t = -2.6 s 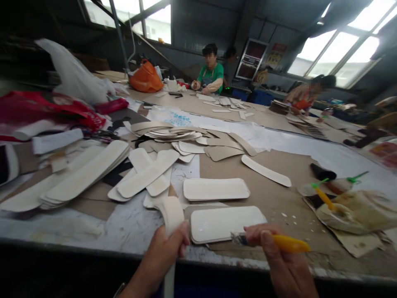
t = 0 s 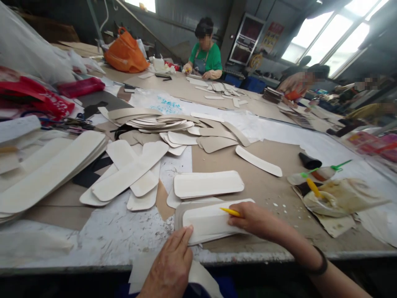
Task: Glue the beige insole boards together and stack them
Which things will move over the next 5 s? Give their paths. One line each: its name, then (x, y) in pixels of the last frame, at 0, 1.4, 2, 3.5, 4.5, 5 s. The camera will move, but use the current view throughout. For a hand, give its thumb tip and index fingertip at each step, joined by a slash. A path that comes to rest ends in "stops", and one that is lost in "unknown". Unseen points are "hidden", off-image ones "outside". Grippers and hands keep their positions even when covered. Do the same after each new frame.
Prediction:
yellow-handled glue brush: (234, 213) (268, 211) (294, 227) (273, 241) (228, 222) (253, 224)
bundle of thin white strips: (195, 277) hidden (149, 231) (149, 212) (184, 280) (183, 279)
cream insole board: (214, 219) (218, 221) (231, 218) (209, 219) (208, 184) (208, 184)
thin white strip: (214, 222) (218, 223) (231, 219) (209, 220) (208, 185) (208, 185)
right hand: (230, 220)/(234, 224) (262, 209)/(258, 213) (271, 210)/(278, 220) (258, 211)/(259, 223) (222, 210)/(218, 218) (241, 217)/(243, 221)

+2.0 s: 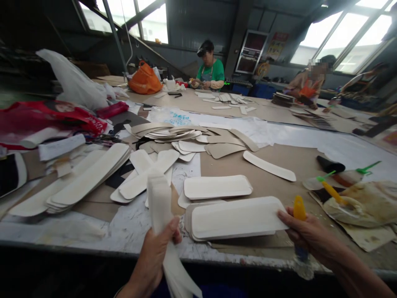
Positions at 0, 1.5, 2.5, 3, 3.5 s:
yellow-handled glue brush: (301, 228) (279, 240) (231, 218) (257, 223) (298, 223)
bundle of thin white strips: (163, 223) (163, 208) (193, 273) (192, 271) (195, 269)
cream insole board: (238, 219) (215, 217) (214, 186) stops
thin white strip: (238, 220) (215, 218) (214, 187) stops
left hand: (180, 218)/(179, 227) (178, 208)/(176, 216) (186, 248)/(194, 244) (186, 248)/(194, 244) (186, 251)/(196, 244)
right hand: (276, 209)/(286, 222) (262, 210)/(265, 224) (224, 206)/(222, 215) (245, 215)/(249, 221) (282, 214)/(283, 219)

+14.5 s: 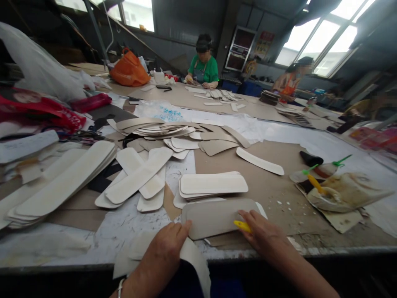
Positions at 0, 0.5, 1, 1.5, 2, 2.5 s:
yellow-handled glue brush: (244, 226) (240, 220) (245, 202) (249, 209) (252, 225) (258, 243)
bundle of thin white strips: (189, 257) (198, 240) (197, 226) (184, 228) (185, 228) (193, 226)
stack of beige insole boards: (220, 219) (214, 207) (220, 199) (221, 213) (224, 215) (230, 218)
left hand: (173, 242)/(191, 224) (182, 221)/(194, 209) (187, 213)/(199, 202) (180, 215)/(185, 209) (180, 215)/(186, 210) (187, 218)/(190, 219)
right hand: (246, 228)/(238, 215) (242, 210)/(237, 207) (249, 199)/(245, 199) (252, 209)/(245, 201) (255, 217)/(245, 204) (263, 232)/(260, 237)

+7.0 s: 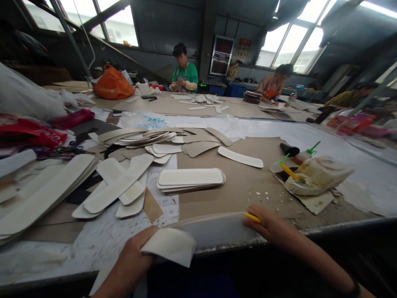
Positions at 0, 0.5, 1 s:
yellow-handled glue brush: (254, 219) (262, 192) (200, 217)
bundle of thin white strips: (167, 247) (149, 230) (149, 226)
stack of beige insole boards: (212, 231) (199, 218) (191, 221)
left hand: (161, 240)/(165, 241) (169, 216)/(160, 240) (167, 223)/(163, 239)
right hand: (243, 217)/(251, 226) (247, 189)/(247, 195) (190, 210)/(194, 217)

